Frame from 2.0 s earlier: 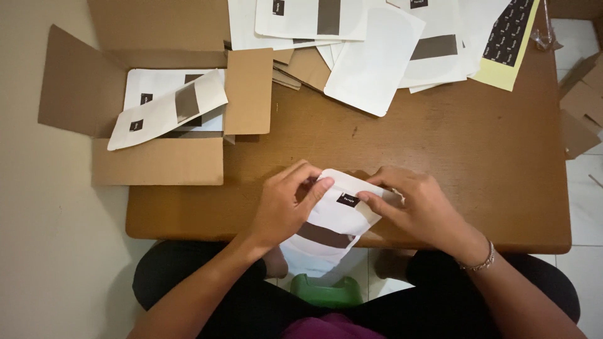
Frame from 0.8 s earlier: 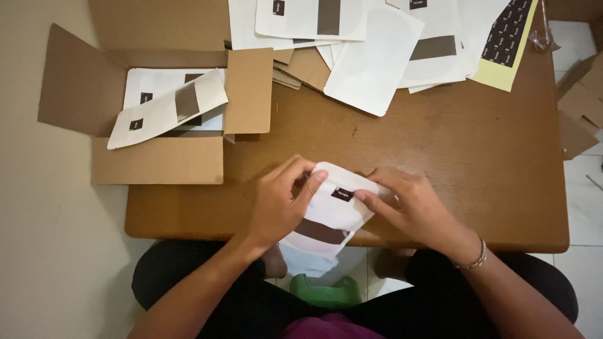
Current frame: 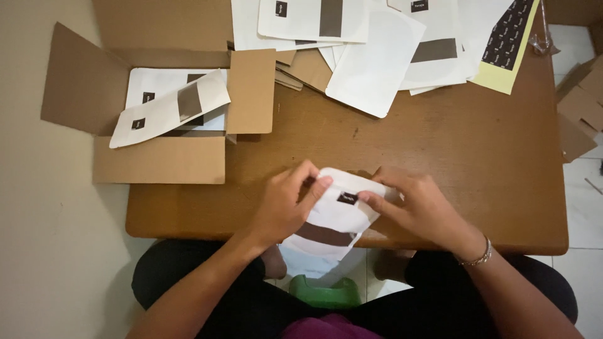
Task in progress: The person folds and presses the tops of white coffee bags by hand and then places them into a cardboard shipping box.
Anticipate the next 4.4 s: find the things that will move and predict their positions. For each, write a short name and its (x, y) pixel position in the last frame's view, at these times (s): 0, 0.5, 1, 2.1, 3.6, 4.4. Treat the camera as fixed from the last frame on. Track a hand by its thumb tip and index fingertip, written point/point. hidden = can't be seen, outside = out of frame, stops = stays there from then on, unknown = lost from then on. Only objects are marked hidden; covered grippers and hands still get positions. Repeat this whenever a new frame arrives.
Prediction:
white coffee bag with black label: (334, 217) (334, 213) (341, 231) (352, 206) (370, 188) (372, 189)
left hand: (332, 183)/(321, 186) (329, 176)/(316, 184) (348, 200)/(335, 205) (326, 181)/(320, 178) unknown
right hand: (365, 198)/(367, 196) (365, 198)/(367, 191) (355, 209)/(355, 206) (383, 179)/(387, 179) (412, 153)/(413, 147) (411, 155)/(413, 158)

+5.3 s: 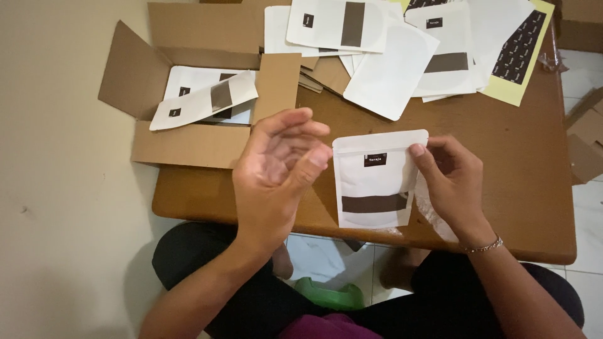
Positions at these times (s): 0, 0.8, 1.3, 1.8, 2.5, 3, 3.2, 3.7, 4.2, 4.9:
white coffee bag with black label: (376, 181) (372, 184) (371, 185) (362, 184) (360, 196) (367, 197) (360, 203) (364, 201) (375, 189) (358, 170)
left hand: (324, 155)/(306, 116) (309, 125)/(324, 145) (318, 131)/(329, 153) (320, 145)/(329, 164) (353, 174)/(351, 172) (351, 176)/(350, 170) (354, 176)/(353, 174) (354, 177)/(356, 164) (350, 167)/(354, 146) (332, 140)/(331, 145)
right hand: (414, 147)/(415, 153) (411, 150)/(413, 146) (406, 152)/(408, 158) (398, 160)/(399, 156) (377, 171)/(380, 170) (380, 180)/(385, 177) (368, 181)/(379, 187) (372, 179)/(380, 187) (391, 166)/(397, 167) (399, 158)/(398, 149)

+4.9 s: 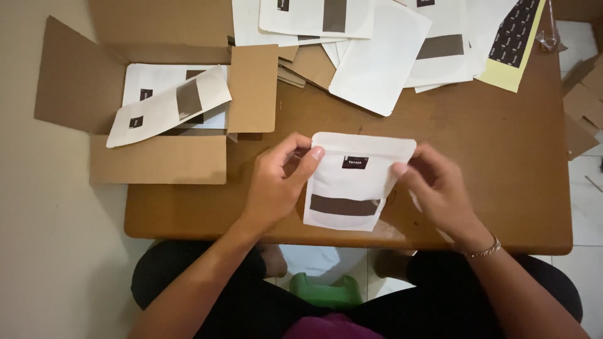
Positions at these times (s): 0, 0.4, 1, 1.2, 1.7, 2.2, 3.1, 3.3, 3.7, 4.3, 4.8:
white coffee bag with black label: (351, 183) (350, 202) (340, 219) (333, 204) (336, 217) (336, 223) (327, 193) (332, 206) (323, 197) (326, 205) (330, 218)
left hand: (320, 154)/(320, 157) (337, 165)/(334, 168) (352, 183)/(349, 188) (335, 160)/(335, 169) (347, 177)/(344, 183) (352, 184)/(344, 188) (320, 146)/(318, 157) (335, 160)/(333, 170) (322, 146)/(319, 158) (334, 158)/(330, 164) (352, 177)/(345, 181)
right hand: (395, 166)/(393, 155) (386, 179)/(387, 174) (366, 196)/(369, 194) (369, 194)/(371, 193) (364, 196)/(368, 196) (363, 202)/(369, 202) (375, 192)/(381, 194) (369, 198)/(375, 197) (367, 200)/(371, 199) (362, 203)/(363, 196) (363, 204)/(364, 196)

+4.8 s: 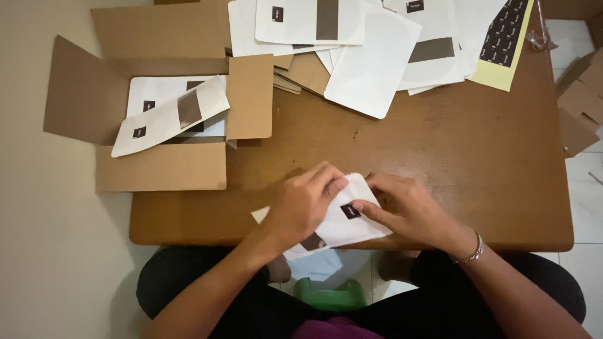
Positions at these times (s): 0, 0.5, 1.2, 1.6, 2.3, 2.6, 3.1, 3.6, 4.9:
white coffee bag with black label: (327, 219) (320, 206) (366, 195) (364, 203) (361, 207) (370, 197) (370, 208) (354, 204) (346, 215)
left hand: (347, 179)/(341, 183) (329, 162)/(326, 170) (333, 172)/(330, 165) (340, 186)/(338, 161) (347, 189)/(344, 163) (336, 176)/(331, 151) (347, 187)/(345, 162) (339, 181)/(332, 146) (348, 197)/(347, 160)
right hand: (360, 205)/(360, 197) (360, 201)/(363, 200) (395, 168)/(400, 163) (384, 171)/(390, 168) (375, 175)/(384, 170) (396, 160)/(401, 159) (372, 187)/(375, 181) (381, 177)/(384, 171) (363, 197)/(364, 187)

